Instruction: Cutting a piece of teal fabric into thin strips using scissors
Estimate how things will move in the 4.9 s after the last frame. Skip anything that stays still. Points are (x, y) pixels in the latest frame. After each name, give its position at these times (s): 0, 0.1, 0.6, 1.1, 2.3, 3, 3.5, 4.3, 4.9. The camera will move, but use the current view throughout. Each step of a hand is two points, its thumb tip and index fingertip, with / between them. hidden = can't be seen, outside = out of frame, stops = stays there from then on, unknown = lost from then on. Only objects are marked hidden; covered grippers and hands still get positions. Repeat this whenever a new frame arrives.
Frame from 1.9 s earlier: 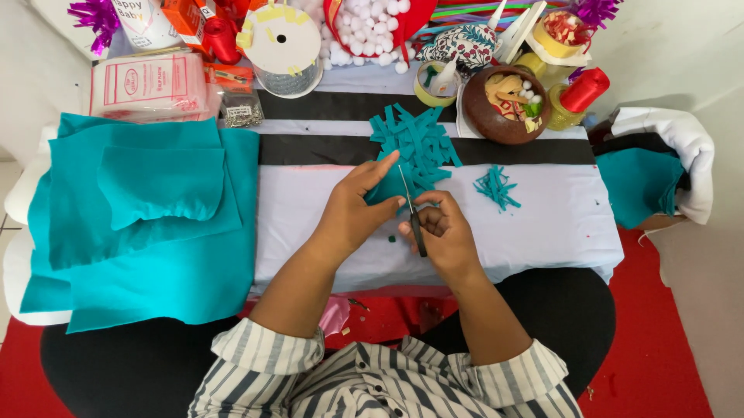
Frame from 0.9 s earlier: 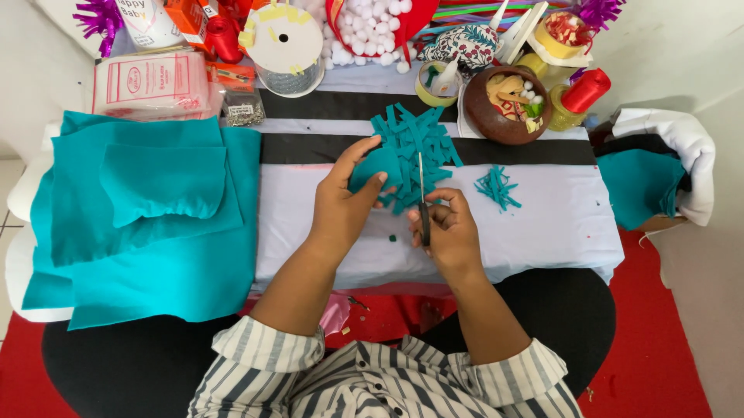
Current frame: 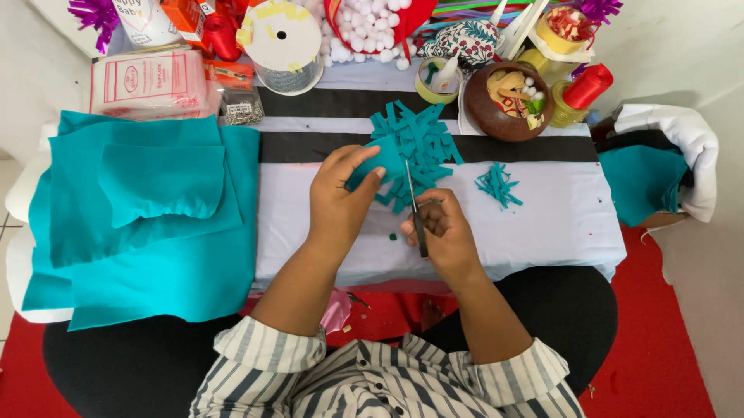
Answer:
small teal fabric scrap: (377, 164) (375, 165) (385, 171) (385, 171) (399, 185) (377, 167) (384, 173) (391, 182) (390, 180)
left hand: (380, 172)/(378, 151) (384, 174)/(379, 149) (396, 183)/(389, 148) (396, 183)/(389, 148) (411, 200)/(410, 160) (385, 179)/(381, 140) (395, 186)/(389, 143) (403, 197)/(400, 153) (403, 197)/(398, 151)

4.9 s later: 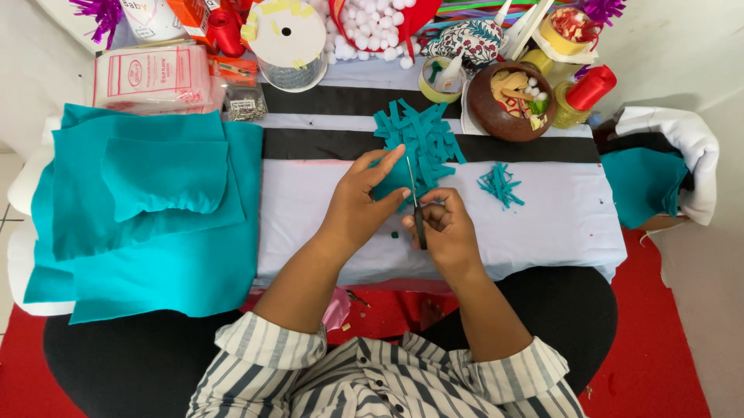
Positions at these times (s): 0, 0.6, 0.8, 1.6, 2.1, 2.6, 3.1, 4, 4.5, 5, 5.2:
black-handled scissors: (415, 204) (430, 198) (420, 204) (421, 201) (409, 207) (409, 206) (411, 207) (419, 202) (419, 200) (423, 200) (412, 209)
small teal fabric scrap: (392, 176) (395, 173) (383, 159) (388, 160) (388, 161) (387, 161) (390, 162) (403, 176) (402, 174) (398, 170) (384, 156)
left hand: (405, 193)/(400, 147) (386, 180)/(400, 144) (379, 169)/(385, 150) (388, 176)/(378, 139) (392, 180)/(382, 142) (392, 181)/(380, 142) (394, 181)/(384, 143) (410, 194)/(405, 156) (408, 193)/(403, 154) (394, 182)/(393, 146) (381, 174)/(376, 134)
right hand: (402, 220)/(422, 201) (416, 205)/(435, 196) (406, 216)/(426, 200) (407, 211)/(424, 198) (396, 223)/(414, 204) (396, 224)/(414, 205) (398, 225)/(416, 207) (406, 214)/(423, 198) (403, 211)/(422, 197) (408, 209)/(427, 198) (399, 222)/(419, 206)

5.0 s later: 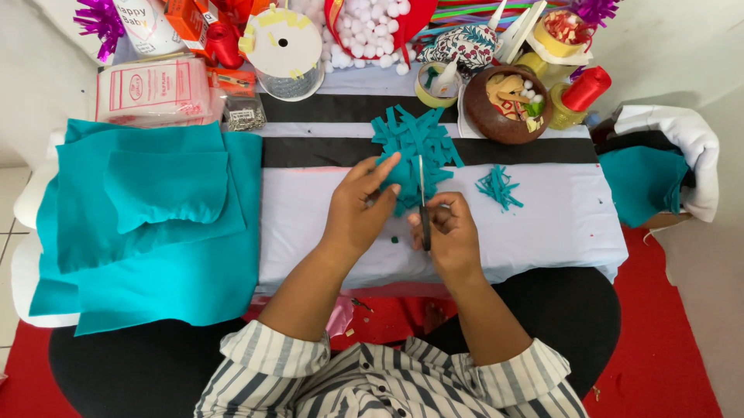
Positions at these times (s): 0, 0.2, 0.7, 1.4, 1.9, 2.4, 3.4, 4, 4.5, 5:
black-handled scissors: (423, 206) (413, 215) (409, 217) (408, 215) (411, 215) (416, 214) (415, 211) (419, 214) (428, 206) (410, 218)
small teal fabric scrap: (398, 178) (383, 164) (388, 172) (387, 172) (394, 176) (400, 181) (398, 183) (398, 182) (401, 186) (393, 181)
left hand: (394, 189)/(392, 154) (381, 182)/(375, 143) (393, 190)/(384, 150) (391, 189)/(383, 148) (388, 186)/(392, 154) (395, 197)/(398, 161) (393, 199)/(394, 162) (392, 196)/(397, 157) (402, 203)/(401, 162) (391, 194)/(391, 161)
right hand: (409, 215)/(427, 204) (400, 229)/(419, 212) (396, 233)/(415, 216) (397, 232)/(416, 217) (398, 231)/(417, 212) (401, 227)/(420, 210) (400, 224)/(420, 211) (406, 228)/(421, 210) (418, 213)/(432, 202) (396, 236)/(414, 214)

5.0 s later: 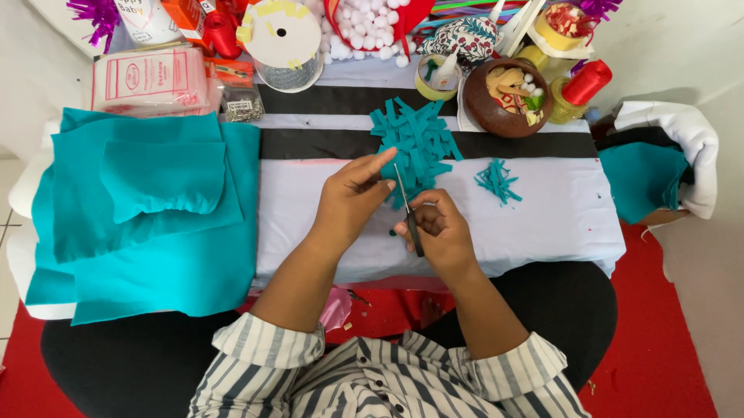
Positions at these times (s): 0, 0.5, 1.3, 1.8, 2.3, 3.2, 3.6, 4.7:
left hand: (390, 186)/(390, 152) (380, 179)/(376, 140) (387, 183)/(381, 143) (386, 183)/(381, 142) (398, 193)/(396, 153) (376, 169)/(373, 139) (386, 178)/(376, 136) (383, 177)/(379, 142)

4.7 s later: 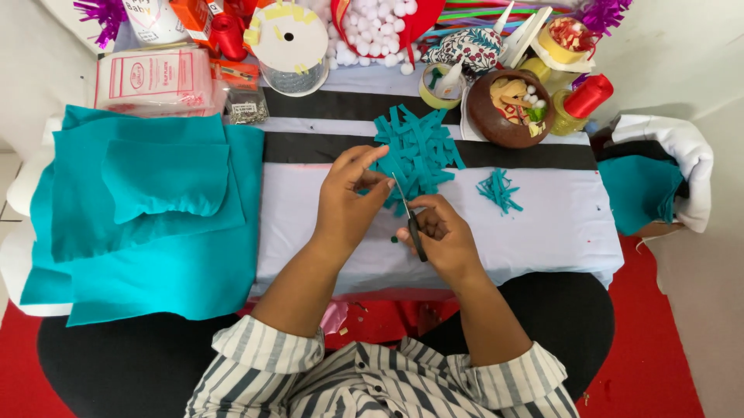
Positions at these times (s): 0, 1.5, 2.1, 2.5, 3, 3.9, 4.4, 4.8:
left hand: (388, 182)/(385, 147) (398, 196)/(401, 156) (392, 186)/(396, 159) (388, 185)/(393, 161) (386, 190)/(367, 132) (381, 179)/(363, 133) (381, 183)/(385, 148) (388, 182)/(390, 152)

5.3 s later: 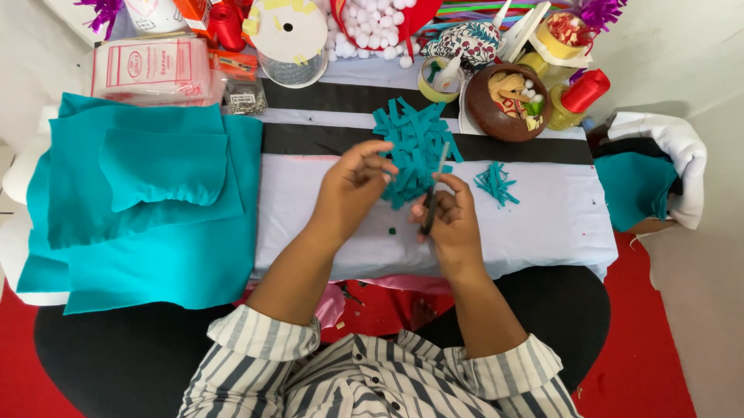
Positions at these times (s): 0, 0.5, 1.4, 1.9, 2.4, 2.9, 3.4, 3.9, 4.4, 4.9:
black-handled scissors: (435, 192) (507, 178) (509, 180) (480, 185) (458, 190) (442, 194) (471, 197) (471, 206) (487, 208) (480, 196)
teal fabric rectangle: (164, 167) (164, 167) (164, 167) (164, 167) (164, 167) (169, 168) (386, 192) (391, 221) (413, 195) (407, 244)
left hand: (387, 180)/(390, 147) (389, 181)/(398, 154) (364, 189)/(368, 183) (411, 158)/(415, 139) (372, 193)/(378, 169) (207, 176)/(201, 153) (341, 175)/(356, 121) (356, 188)/(371, 153) (409, 211)/(374, 122) (401, 243)/(422, 170)
right hand: (411, 206)/(434, 177) (470, 191)/(508, 167) (492, 182)/(509, 169) (464, 192)/(477, 174) (443, 201)/(453, 181) (428, 207)/(441, 183) (464, 224)/(458, 175) (432, 223)/(464, 196) (447, 213)/(486, 195) (451, 211)/(475, 188)

